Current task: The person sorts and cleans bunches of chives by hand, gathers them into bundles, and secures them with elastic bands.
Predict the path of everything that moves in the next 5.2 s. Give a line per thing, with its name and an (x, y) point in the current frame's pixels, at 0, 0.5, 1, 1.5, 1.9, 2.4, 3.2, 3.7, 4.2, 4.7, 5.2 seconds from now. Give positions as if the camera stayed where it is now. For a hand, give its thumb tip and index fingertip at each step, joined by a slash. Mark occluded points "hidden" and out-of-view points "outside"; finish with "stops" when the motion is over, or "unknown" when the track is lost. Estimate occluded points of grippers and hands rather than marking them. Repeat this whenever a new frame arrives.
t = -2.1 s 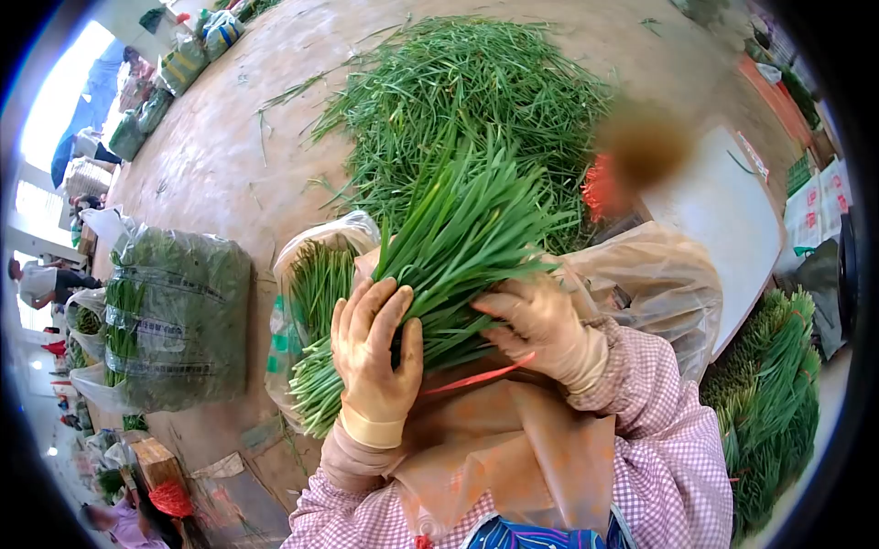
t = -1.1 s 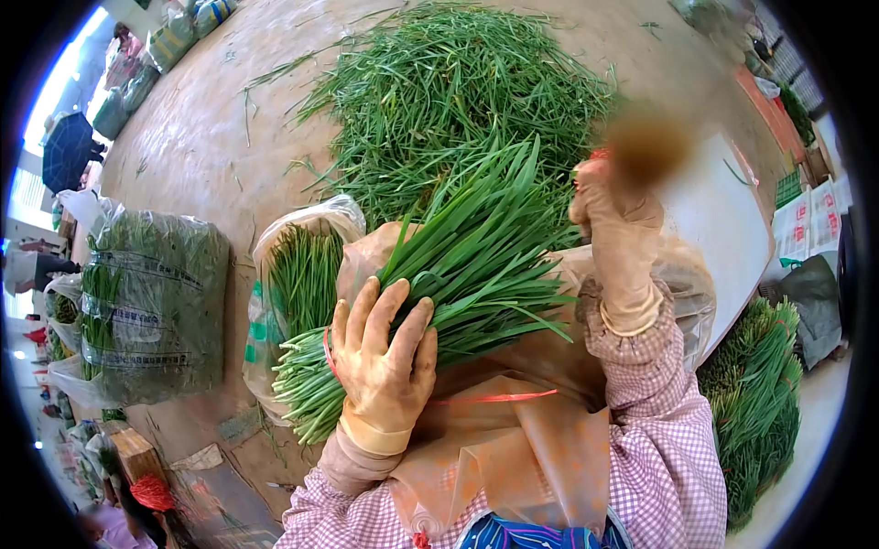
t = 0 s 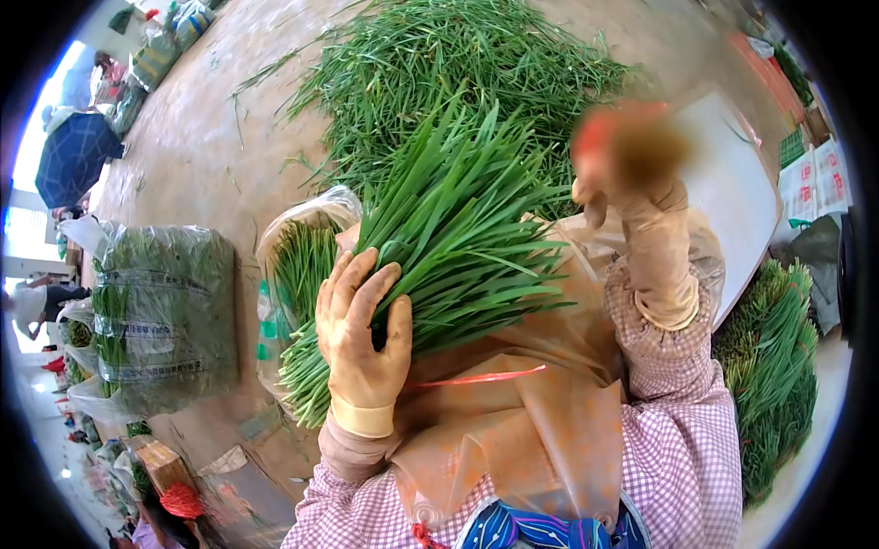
bunch of green chives: (426, 268) (421, 270) (416, 270) (410, 264) (415, 262) (419, 264) (416, 258) (416, 260) (380, 270) (355, 277) (369, 282)
red tie band: (446, 380) (434, 381) (429, 379) (436, 380) (420, 392) (421, 392) (407, 392) (396, 384) (401, 374) (386, 395) (385, 398)
left hand: (399, 302)/(391, 271) (379, 287)/(366, 272) (370, 283)/(368, 262) (375, 284)/(371, 265) (365, 294)/(357, 277) (369, 296)/(361, 278) (356, 288)/(351, 272) (384, 250)/(354, 173) (329, 248)/(327, 223) (319, 266)/(317, 237) (351, 268)/(316, 231)
right hand: (606, 158)/(590, 159) (577, 216)/(563, 211) (531, 180)/(526, 193) (437, 228)/(444, 219) (602, 138)/(595, 137) (507, 125)/(514, 129) (563, 70)/(553, 75) (449, 293)/(421, 259) (531, 208)/(519, 196) (448, 277)/(397, 240) (458, 291)/(429, 269)

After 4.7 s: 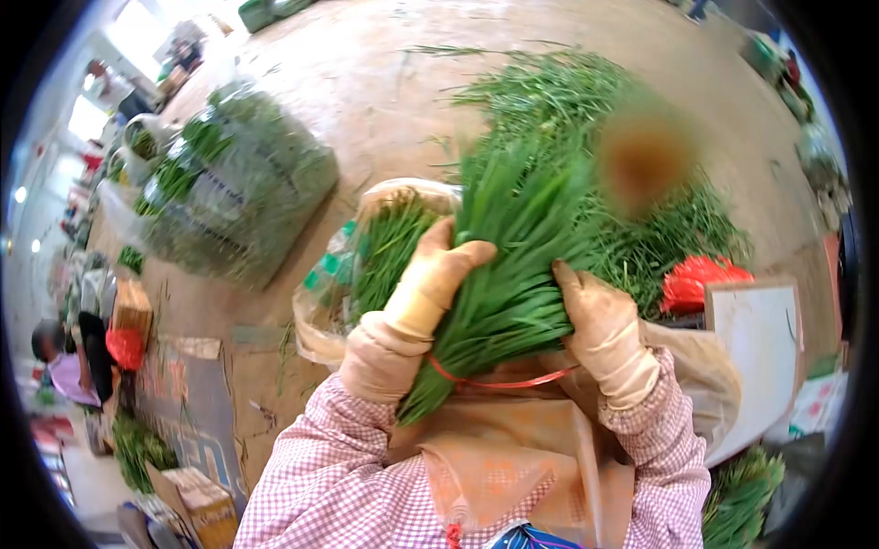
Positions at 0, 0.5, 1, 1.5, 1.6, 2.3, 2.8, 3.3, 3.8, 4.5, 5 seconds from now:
bunch of green chives: (505, 274) (509, 285) (521, 287) (499, 310) (512, 312) (556, 292) (569, 295) (493, 292) (644, 233) (646, 233) (600, 238)
red tie band: (467, 383) (461, 386) (466, 393) (440, 376) (444, 375) hidden hidden (517, 310) (619, 269) (621, 264) (608, 280)
left hand: (492, 247)/(490, 223) (503, 265)/(484, 217) (508, 272)/(506, 246) (440, 301)/(423, 215) (438, 373)/(437, 275) (469, 326)/(492, 269) (479, 338)/(504, 305) (490, 354)/(476, 309) (662, 291)/(629, 193) (662, 291)/(636, 183) (623, 299)/(588, 193)
right hand: (569, 318)/(557, 268) (568, 333)/(560, 304) (614, 336)/(614, 300) (552, 339)/(542, 288) (550, 342)/(543, 294) (726, 278)/(731, 270) (557, 361)/(561, 304) (538, 344)/(562, 287) (728, 338)/(725, 293) (769, 246)/(767, 169) (573, 302)/(658, 228)

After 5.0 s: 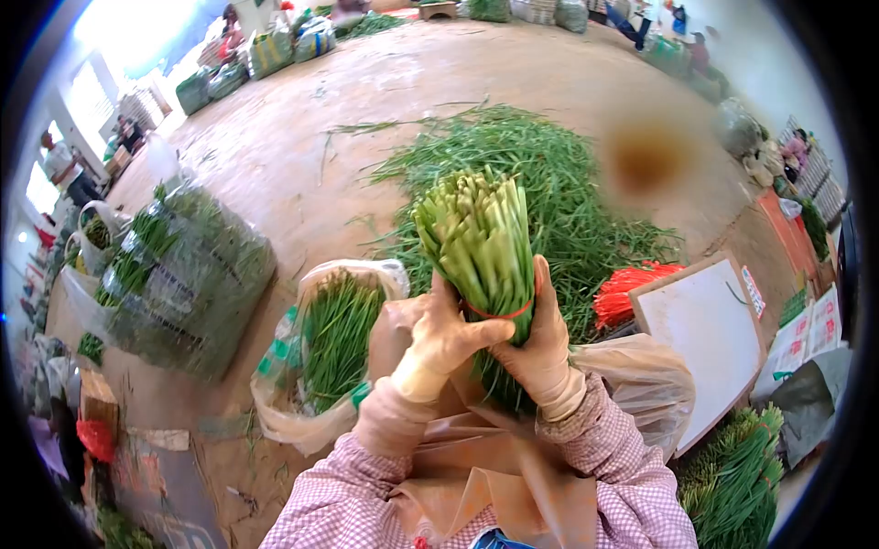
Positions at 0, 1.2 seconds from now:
bunch of green chives: (490, 281) (419, 327)
red tie band: (505, 314) (425, 328)
left hand: (513, 326)/(476, 246) (342, 334)/(412, 264)
right hand: (483, 340)/(543, 258) (474, 308)/(468, 294)

